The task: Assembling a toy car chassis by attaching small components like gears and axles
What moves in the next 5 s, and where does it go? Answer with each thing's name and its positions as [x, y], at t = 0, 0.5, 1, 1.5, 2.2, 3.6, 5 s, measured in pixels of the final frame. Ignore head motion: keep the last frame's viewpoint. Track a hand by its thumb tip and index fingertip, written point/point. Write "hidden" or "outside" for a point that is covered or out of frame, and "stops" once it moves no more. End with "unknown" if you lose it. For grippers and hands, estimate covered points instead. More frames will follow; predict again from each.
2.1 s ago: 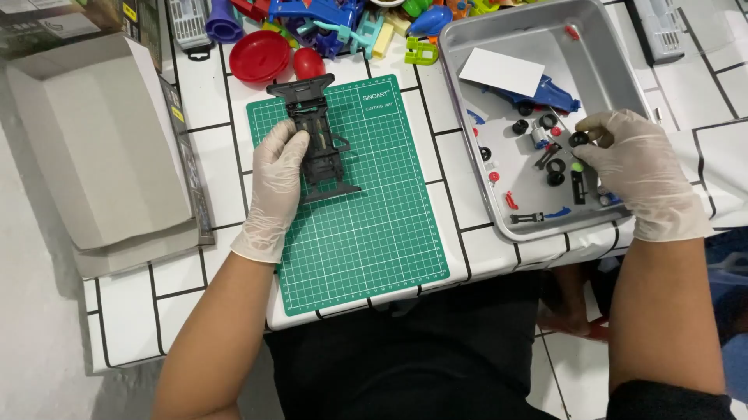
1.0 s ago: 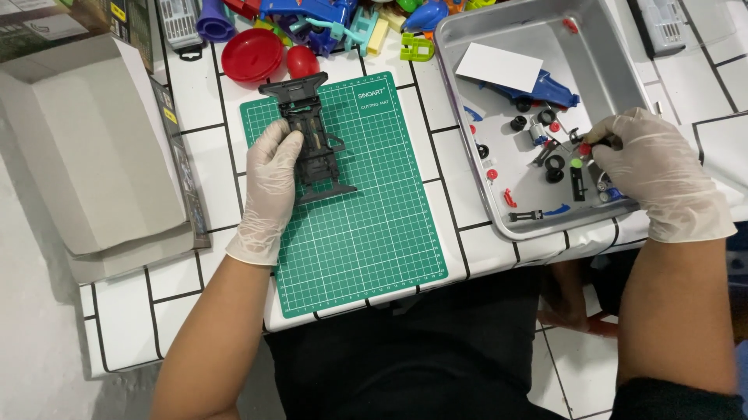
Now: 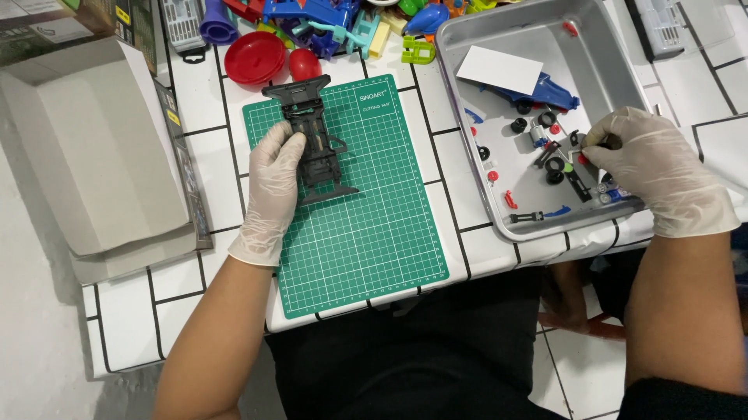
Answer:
small metal terminal clip: hidden hidden [583, 146] [504, 131] [349, 98] [308, 115] [315, 117]
left hand: [302, 135]/[310, 141] [301, 134]/[311, 137] [302, 135]/[310, 139] [304, 136]/[306, 146] [300, 133]/[312, 133] [317, 141]/[323, 119] [320, 143]/[327, 122]
right hand: [595, 150]/[587, 158] [599, 146]/[589, 140] [595, 149]/[587, 145] [529, 151]/[519, 97] [355, 94]/[351, 87] [318, 107]/[312, 105] [326, 127]/[318, 69]

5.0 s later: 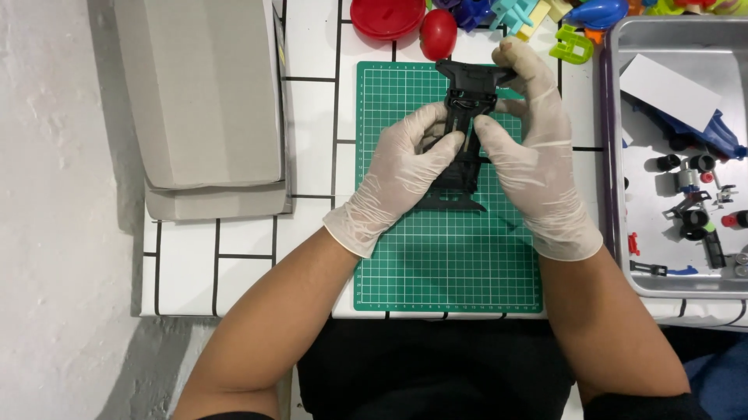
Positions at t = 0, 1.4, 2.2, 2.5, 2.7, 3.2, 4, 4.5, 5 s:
black toy car chassis: [465, 136] [440, 153] [441, 155] [440, 155] [442, 153] [440, 152] [440, 151] [442, 153] [446, 154]
small metal terminal clip: [470, 104] hidden hidden hidden hidden hidden hidden hidden [450, 120]
left hand: [463, 135]/[474, 112] [436, 119]/[417, 145] [437, 122]/[431, 140] [425, 118]/[441, 132] [429, 120]/[448, 126] [438, 122]/[437, 138] [438, 119]/[440, 136] [438, 120]/[435, 140] [438, 117]/[435, 140]
right hand: [481, 119]/[505, 48] [460, 128]/[462, 78] [452, 128]/[459, 79] [455, 127]/[465, 80] [457, 125]/[468, 75] [450, 135]/[463, 77] [456, 133]/[463, 77] [464, 136]/[466, 76] [478, 110]/[476, 76]

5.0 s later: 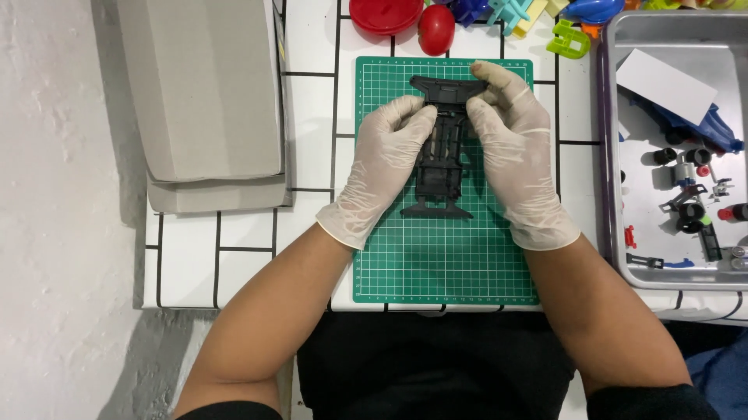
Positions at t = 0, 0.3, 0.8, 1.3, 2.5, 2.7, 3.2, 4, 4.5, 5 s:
black toy car chassis: [443, 146] [443, 143] [458, 134] [444, 125] [441, 124] stops
small metal terminal clip: [446, 112] [448, 109] [464, 102] [450, 90] [450, 90] [450, 90] [449, 90] [453, 87] [447, 83] [447, 84]
black plastic gear cover: [709, 243] [709, 243] [709, 243] [709, 243] [709, 243] [707, 236] [739, 229] [520, 118] [499, 147] [502, 142]
left hand: [435, 109]/[432, 132] [431, 104]/[439, 108] [447, 121]/[459, 107] [435, 112]/[437, 97] [428, 110]/[437, 97] [428, 109]/[435, 96] [430, 110]/[434, 94] [434, 109]/[438, 92] [432, 104]/[428, 89] [431, 104]/[428, 90]
right hand: [474, 101]/[472, 68] [476, 99]/[478, 70] [493, 90]/[495, 60] [542, 68]/[522, 97] outside/[747, 237] [694, 246]/[714, 229] [744, 230]/[747, 218] [531, 126]/[518, 110] [501, 166]/[504, 131] [505, 150]/[504, 134]

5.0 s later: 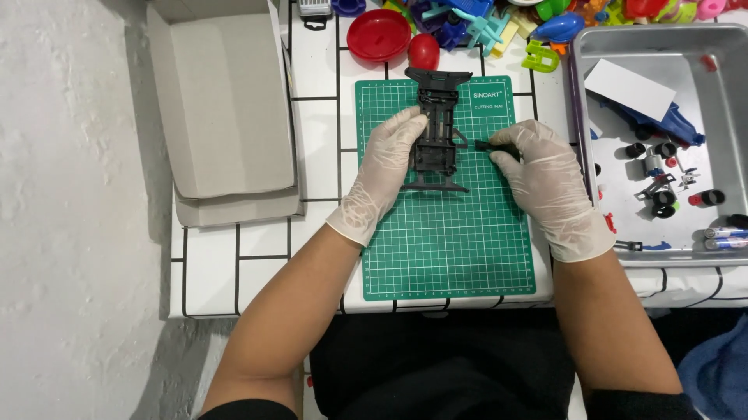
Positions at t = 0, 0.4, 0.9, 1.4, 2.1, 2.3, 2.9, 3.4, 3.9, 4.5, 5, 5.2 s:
black toy car chassis: [437, 129] [438, 129] [440, 130] [442, 128] [440, 129] [442, 132] [430, 145] [430, 148] [427, 147] stops
black plastic gear cover: [491, 147] [500, 113] [447, 84] [440, 86] [435, 92] [436, 94] [433, 106] [433, 109] [426, 107] stops
left hand: [425, 117]/[421, 105] [424, 118]/[420, 102] [428, 119]/[437, 98] [429, 118]/[438, 97] [430, 119]/[441, 99] [431, 121]/[442, 101] [425, 109]/[426, 128] [424, 112]/[430, 118] [419, 113]/[422, 120] [410, 111]/[407, 123] [413, 112]/[416, 104] [411, 114]/[415, 107]
right hand: [494, 155]/[493, 140] [494, 132]/[500, 106] [459, 101]/[464, 78] [466, 96]/[458, 81] [458, 100]/[450, 85] [459, 103]/[452, 87] [451, 119]/[444, 103] [449, 119]/[444, 106] [444, 117]/[438, 105] [435, 119]/[440, 99] [439, 118]/[442, 111] [438, 118]/[439, 113]

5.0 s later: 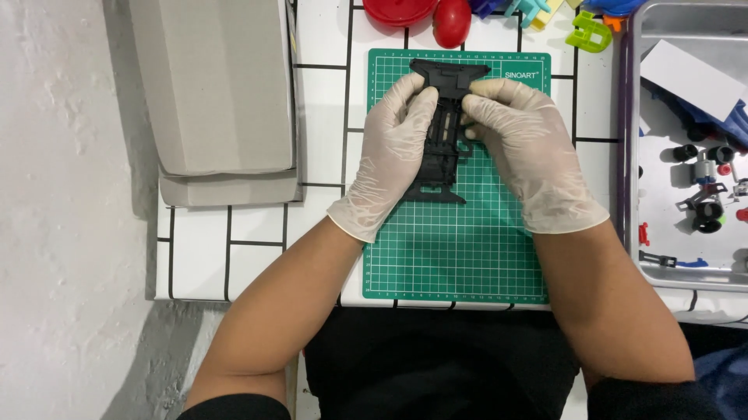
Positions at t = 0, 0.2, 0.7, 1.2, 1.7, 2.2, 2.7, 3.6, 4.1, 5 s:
left hand: [434, 92]/[437, 82] [431, 94]/[436, 86] [428, 94]/[434, 90] [423, 98]/[434, 88] [426, 94]/[434, 90] [427, 94]/[437, 85] [429, 93]/[438, 84] [453, 103]/[445, 88] [434, 87]/[431, 95] [446, 97]/[440, 93]
right hand: [463, 101]/[468, 93] [462, 101]/[464, 96] [464, 96]/[465, 92] [462, 94]/[467, 85] [459, 98]/[462, 90] [463, 99]/[469, 90] [459, 100]/[470, 89] [487, 99]/[470, 85] [484, 83]/[478, 84] [460, 103]/[468, 90]

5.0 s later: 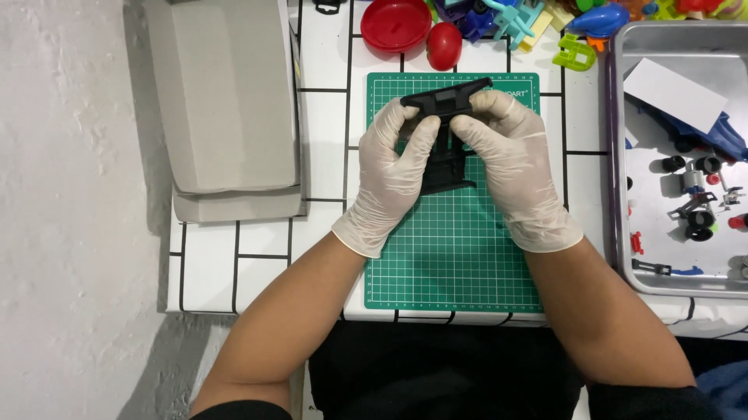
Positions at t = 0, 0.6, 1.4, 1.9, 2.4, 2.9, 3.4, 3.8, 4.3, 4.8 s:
black plastic gear cover: [445, 104] [458, 112] [456, 92] [457, 87] [455, 102] [460, 105] [461, 108] [462, 107] [468, 106] [447, 85]
left hand: [437, 115]/[431, 112] [438, 125]/[436, 100] [386, 86]/[408, 67] [427, 113]/[452, 92] [434, 123]/[453, 90] [440, 127]/[452, 91] [442, 130]/[457, 95] [437, 127]/[455, 95] [441, 130]/[459, 96] [422, 121]/[443, 82]
right hand: [451, 120]/[457, 108] [457, 123]/[462, 99] [463, 110]/[470, 105] [493, 90]/[494, 73] [463, 126]/[457, 83] [468, 124]/[461, 86] [473, 123]/[462, 84] [459, 119]/[463, 85] [471, 117]/[467, 91] [476, 114]/[464, 92]

